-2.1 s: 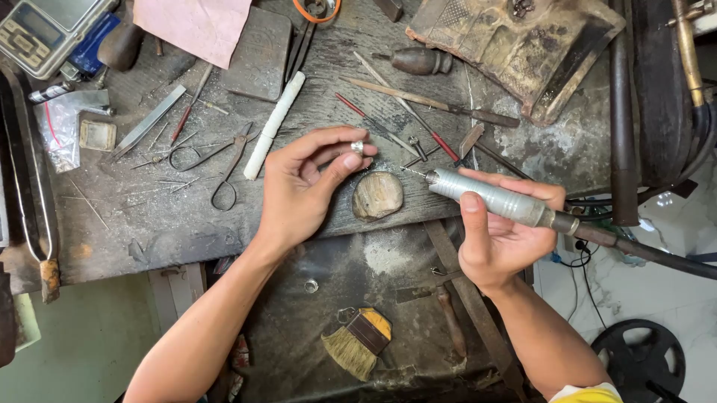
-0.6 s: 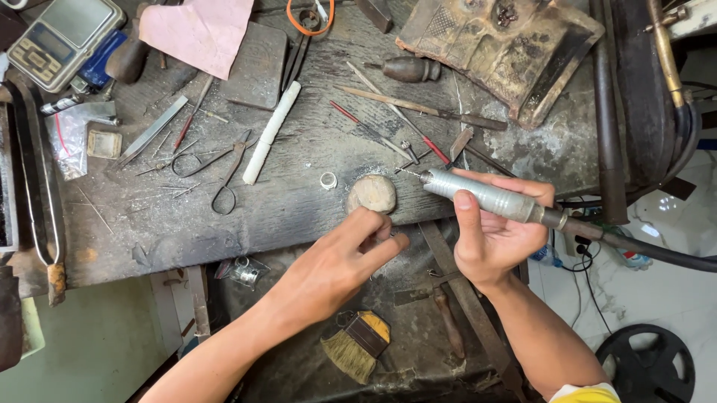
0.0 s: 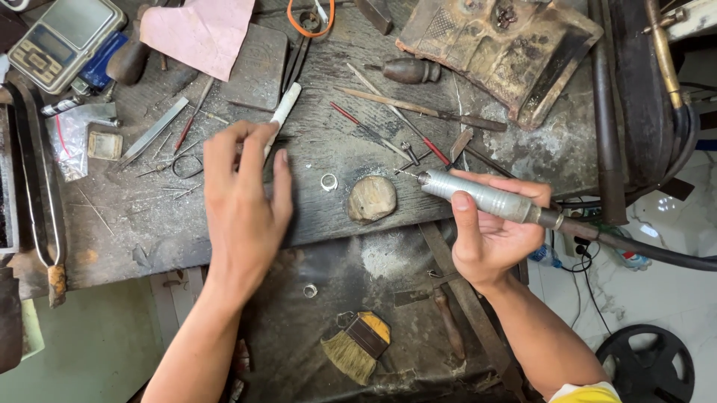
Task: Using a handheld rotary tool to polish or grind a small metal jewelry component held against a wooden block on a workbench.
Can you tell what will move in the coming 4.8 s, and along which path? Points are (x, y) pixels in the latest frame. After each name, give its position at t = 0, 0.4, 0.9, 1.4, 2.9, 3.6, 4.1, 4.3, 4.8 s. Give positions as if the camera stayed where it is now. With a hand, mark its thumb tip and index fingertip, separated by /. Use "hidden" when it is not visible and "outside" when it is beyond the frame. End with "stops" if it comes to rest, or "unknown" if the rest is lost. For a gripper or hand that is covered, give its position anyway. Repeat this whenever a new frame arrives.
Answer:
silver rotary tool handpiece: (482, 197) (475, 207) (474, 213) (480, 206) (485, 191) (483, 191) (476, 174) (461, 173) (411, 166)
small silver ring: (328, 181) (328, 181) (328, 181) (328, 181) (376, 170) (377, 173) (377, 175) stops
white wax stick: (279, 119) (309, 148) (368, 189) (313, 158) (272, 129) stops
left hand: (272, 151)/(276, 126) (304, 161)/(298, 146) (360, 203)/(362, 193) (308, 170)/(303, 156) (371, 171)/(381, 159) (365, 173)/(381, 167) (369, 179)/(378, 170) (369, 180)/(378, 171) (370, 183)/(375, 176)
right hand: (453, 192)/(487, 180) (448, 203)/(484, 191) (447, 211)/(482, 199) (458, 205)/(490, 193) (463, 186)/(503, 177) (462, 185)/(503, 176) (466, 176)/(493, 159) (457, 188)/(468, 167) (456, 148)/(449, 125)

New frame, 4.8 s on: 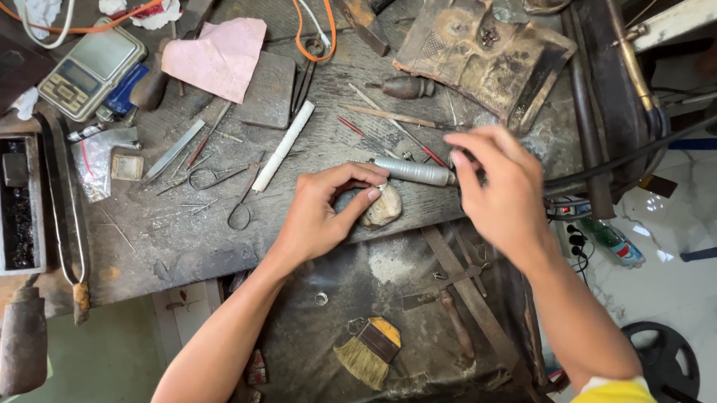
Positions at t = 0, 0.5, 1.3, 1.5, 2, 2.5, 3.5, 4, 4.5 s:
silver rotary tool handpiece: (417, 172) (387, 167) stops
graver with bulbous dark wooden handle: (407, 87) (407, 87) (407, 87) (407, 87) (407, 87) (399, 82) (420, 202) stops
long file with thin wooden handle: (419, 121) (416, 99) (408, 102) stops
right hand: (454, 155)/(447, 135) (441, 141)/(423, 137) (409, 269)/(419, 268) (401, 276)/(409, 278) (392, 189)/(383, 180) (388, 80)/(391, 67) (395, 199)/(385, 182) stops

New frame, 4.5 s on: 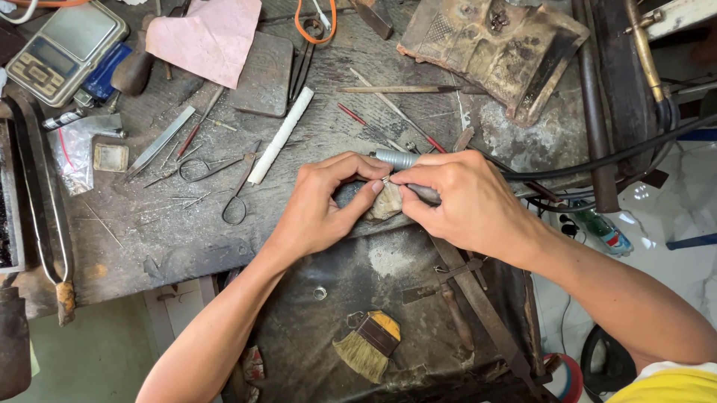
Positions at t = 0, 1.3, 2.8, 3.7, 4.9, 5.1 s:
silver rotary tool handpiece: (400, 159) (400, 159) (400, 159) (400, 159) (400, 159) (415, 160)
graver with bulbous dark wooden handle: (423, 194) (417, 192) (416, 189) hidden (407, 68) (407, 68)
right hand: (404, 189)/(391, 174) (402, 188)/(407, 192) (399, 187)/(415, 193) (401, 191)/(420, 198) (420, 140)/(420, 116) (416, 176)/(424, 159)

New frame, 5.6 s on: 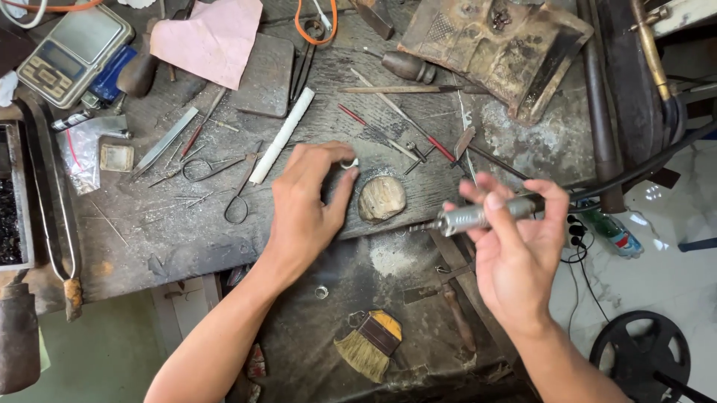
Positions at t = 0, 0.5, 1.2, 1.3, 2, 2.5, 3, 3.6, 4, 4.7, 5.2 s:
silver rotary tool handpiece: (486, 215) (534, 232) (471, 174) (471, 171) (487, 166) (489, 184) (484, 192) (482, 190) stops
small silver ring: (348, 161) (351, 161) (351, 161) (351, 161) (368, 166) (387, 174) stops
white wax stick: (282, 135) (282, 134) (374, 197) (371, 194) (284, 140) stops
left hand: (354, 168)/(352, 158) (288, 141)/(280, 126) (371, 195)/(376, 180) (367, 191)/(372, 179) (364, 170)/(374, 149) (380, 179)/(388, 172) (386, 177)/(380, 182) (379, 180)/(377, 186) (380, 179)/(370, 186) stops
right hand: (494, 204)/(522, 181) (531, 227)/(535, 205) (452, 176)/(489, 159) (454, 172)/(492, 159) (481, 169)/(503, 157) (472, 193)/(509, 180) (465, 197)/(504, 190) (462, 194)/(502, 185) stops

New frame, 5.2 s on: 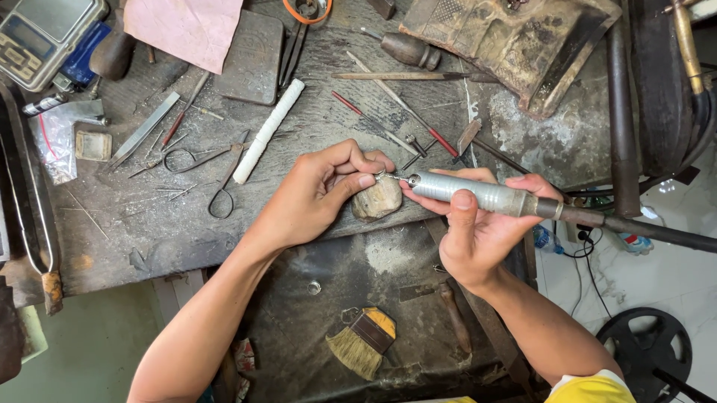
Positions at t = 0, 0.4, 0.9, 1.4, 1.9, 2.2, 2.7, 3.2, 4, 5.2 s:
silver rotary tool handpiece: (474, 195) (471, 192) (469, 194) (467, 197) (467, 196) (486, 199) (471, 199) (466, 207) (465, 204) (471, 200)
right hand: (460, 194)/(498, 186) (444, 192)/(493, 174) (443, 192)/(474, 176) (438, 195)/(476, 181) (438, 194)/(476, 179) (466, 192)/(499, 179) (451, 196)/(482, 183) (439, 203)/(475, 190) (438, 201)/(475, 189) (457, 197)/(485, 184)

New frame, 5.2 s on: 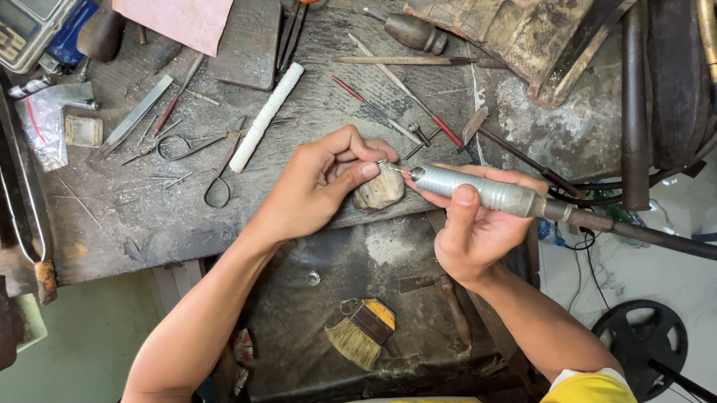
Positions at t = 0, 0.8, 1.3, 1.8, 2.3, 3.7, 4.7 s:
right hand: (463, 188)/(492, 174) (456, 184)/(488, 173) (449, 186)/(479, 171) (443, 186)/(474, 171) (462, 189)/(496, 174) (447, 190)/(481, 175) (436, 185)/(465, 168)

